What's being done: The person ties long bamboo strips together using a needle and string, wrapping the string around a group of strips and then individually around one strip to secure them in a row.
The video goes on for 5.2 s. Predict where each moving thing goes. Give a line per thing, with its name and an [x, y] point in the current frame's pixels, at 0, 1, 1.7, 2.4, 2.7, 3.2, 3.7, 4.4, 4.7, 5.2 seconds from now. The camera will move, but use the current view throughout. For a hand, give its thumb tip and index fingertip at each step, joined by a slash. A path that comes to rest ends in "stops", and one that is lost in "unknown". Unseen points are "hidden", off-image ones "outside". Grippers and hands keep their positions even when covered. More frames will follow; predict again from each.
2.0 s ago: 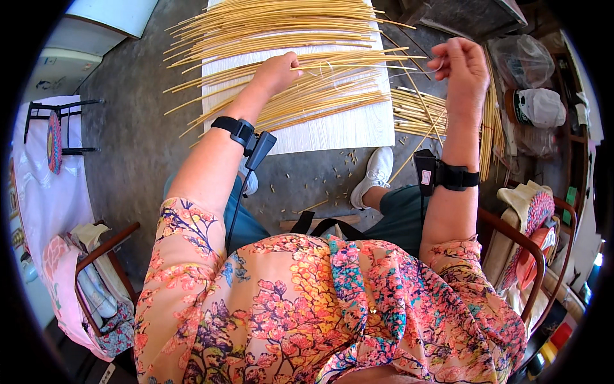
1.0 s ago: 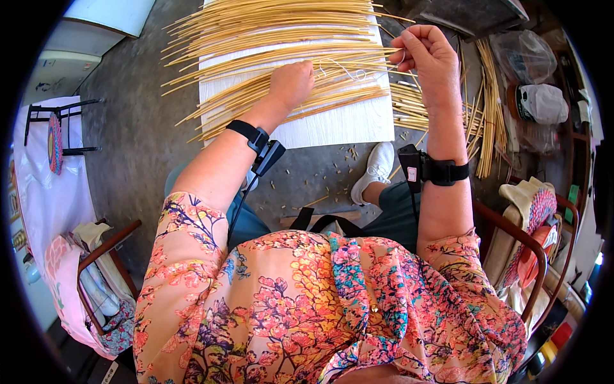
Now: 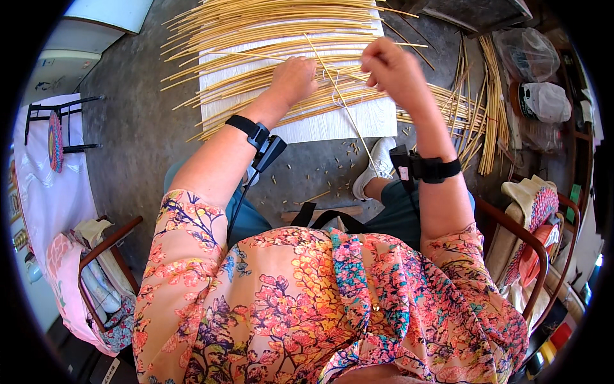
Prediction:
white string: [338, 88] [342, 80] [342, 85] [341, 90] [338, 88] [337, 85] [422, 85] [430, 90] [375, 79] [348, 76]
long bamboo strip: [317, 66] [333, 64] [326, 60] [338, 56] [338, 55] [328, 58] [337, 61] [340, 64] [337, 66] [340, 72]
long bamboo strip: [340, 98] hidden [362, 114] [358, 96] [352, 92] [337, 84] [342, 109] [346, 117] [346, 117] [344, 111]
left hand: [312, 77]/[309, 75] [311, 78]/[312, 74] [312, 76]/[313, 76] [314, 77]/[314, 76] [314, 78]/[315, 77] [325, 79]/[325, 67] [329, 78]/[330, 63] [327, 75]/[326, 64] [334, 79]/[330, 73] [338, 77]/[335, 74]
right hand: [366, 58]/[368, 57] [353, 74]/[357, 72] [329, 62]/[332, 60] [339, 58]/[345, 57] [336, 57]/[345, 58] [333, 54]/[341, 57] [509, 35]/[502, 36] [511, 63]/[506, 66] [418, 59]/[417, 61] [360, 74]/[355, 79]

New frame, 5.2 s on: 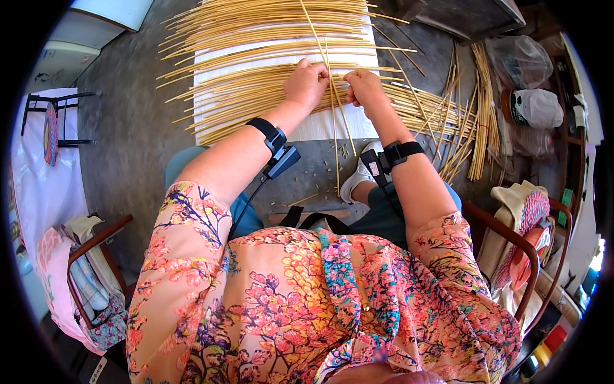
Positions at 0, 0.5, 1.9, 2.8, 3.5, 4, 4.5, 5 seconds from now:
white string: [338, 79] [327, 79] [391, 66] [389, 73] [370, 40] [367, 5] [365, 14] [370, 20]
long bamboo strip: [330, 75] [334, 73] [456, 70] [440, 94] [404, 35] outside [412, 0] [403, 8]
long bamboo strip: [333, 113] [328, 116] [442, 118] [425, 119] [395, 86] [390, 52] [384, 59] [379, 65]
left hand: [328, 80]/[325, 77] [329, 81]/[329, 77] [321, 80]/[316, 79] [301, 98]/[291, 67] [291, 56]/[285, 36] [285, 71]/[289, 63] [275, 58]/[282, 56] [308, 100]/[303, 72]
right hand: [349, 77]/[345, 82] [329, 74]/[334, 82] [452, 63]/[450, 69] [440, 75]/[440, 84] [407, 16]/[403, 23] outside outside outside/[405, 2]

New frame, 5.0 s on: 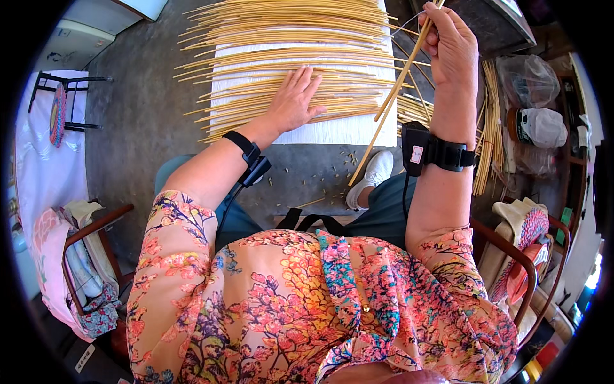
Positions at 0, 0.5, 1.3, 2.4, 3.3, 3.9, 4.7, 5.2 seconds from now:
white string: [395, 33] [396, 34] [312, 64] [445, 49] [464, 65] [457, 66] [455, 76] [456, 69]
long bamboo strip: [428, 24] [430, 23] [303, 34] [308, 42] [310, 53] [309, 55] [313, 64] [310, 61]
long bamboo strip: [403, 77] [406, 79] [326, 69] [339, 56] [336, 60] [334, 62] [336, 73] [332, 68]
left hand: [324, 105]/[322, 77] [329, 125]/[332, 91] [307, 24]/[311, 28] [304, 32]/[305, 36] [299, 46]/[301, 51] [297, 47]/[298, 53] [310, 64]/[316, 63] [309, 61]/[310, 61]
right hand: [433, 7]/[430, 19] [434, 8]/[428, 12] [318, 51]/[318, 53] unknown

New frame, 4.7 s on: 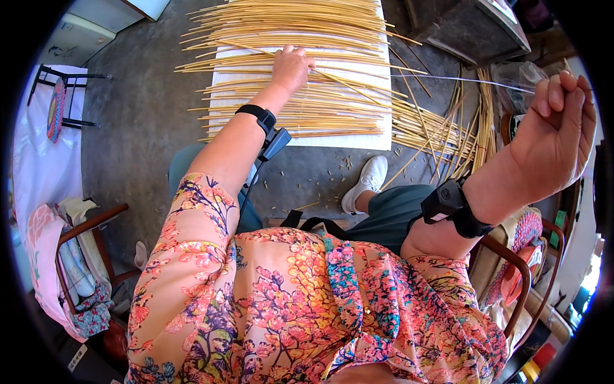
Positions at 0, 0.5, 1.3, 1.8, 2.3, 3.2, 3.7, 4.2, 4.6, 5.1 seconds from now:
metal needle: [566, 67] hidden hidden hidden hidden [504, 28] [474, 29] [452, 20] [473, 44] [477, 4]
white string: [446, 79] [448, 73] [442, 70] [440, 69] [436, 74] [411, 79] [418, 84] [407, 68] [410, 66] [403, 58]
left hand: [307, 69]/[312, 68] [305, 66]/[307, 66] [302, 66]/[304, 66] [299, 61]/[304, 62] [315, 96]/[303, 64] [323, 99]/[310, 63] [309, 140]/[308, 105] [325, 130]/[328, 97] [325, 110]/[323, 84] [327, 111]/[324, 87]

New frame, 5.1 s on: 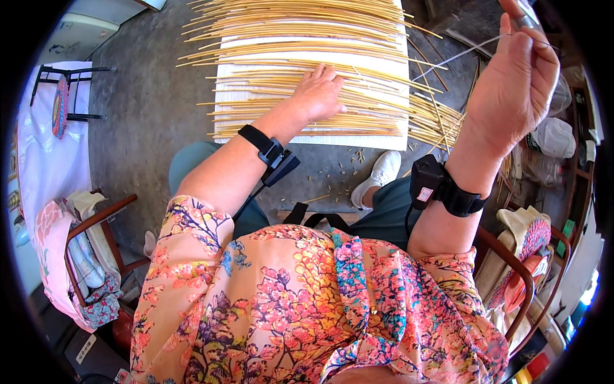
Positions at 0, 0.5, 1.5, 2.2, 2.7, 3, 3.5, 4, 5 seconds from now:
metal needle: [525, 19] [517, 22] [504, 26] [385, 62] [359, 70] [353, 66] [341, 58] [341, 56] [455, 16]
white string: [436, 66] [431, 45] [441, 65] [366, 76] [363, 92] [363, 93] [336, 70] [337, 75] [393, 55]
left hand: [344, 106]/[340, 81] [338, 105]/[334, 84] [333, 97]/[331, 81] [337, 99]/[322, 62] [336, 103]/[324, 65] [335, 104]/[324, 65] [333, 101]/[323, 68] [328, 76]/[325, 67] [326, 56]/[324, 57]
right hand: [525, 37]/[519, 26] [509, 16]/[507, 10] [518, 37]/[515, 29] [372, 64]/[377, 61] [358, 72]/[362, 70] [360, 65]/[364, 67] [342, 52]/[344, 59] [341, 50]/[345, 59] [482, 9]/[482, 11]

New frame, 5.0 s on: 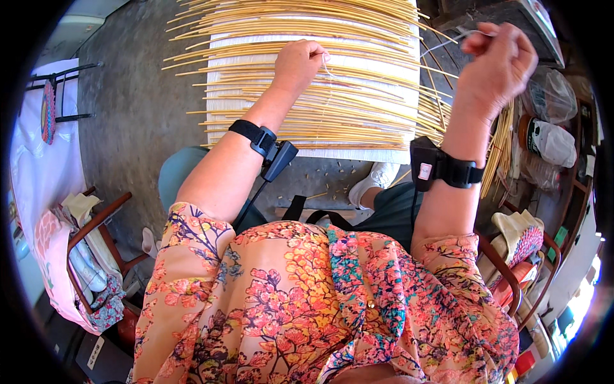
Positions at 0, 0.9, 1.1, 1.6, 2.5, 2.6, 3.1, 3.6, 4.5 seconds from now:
metal needle: [480, 34] [542, 62] [437, 48] [346, 60] [338, 57] [337, 57] [332, 56] [330, 54] [373, 50]
white string: [403, 65] [435, 84] [360, 96] [357, 99] [353, 95] [353, 95] [350, 94] [349, 93] [344, 90]
right hand: [512, 33]/[511, 33] [568, 84]/[567, 73] [372, 38]/[373, 39] [351, 63]/[350, 60] [344, 61]/[344, 58] [345, 61]/[344, 59] [340, 62]/[340, 59] [340, 62]/[338, 56] [381, 41]/[377, 42]

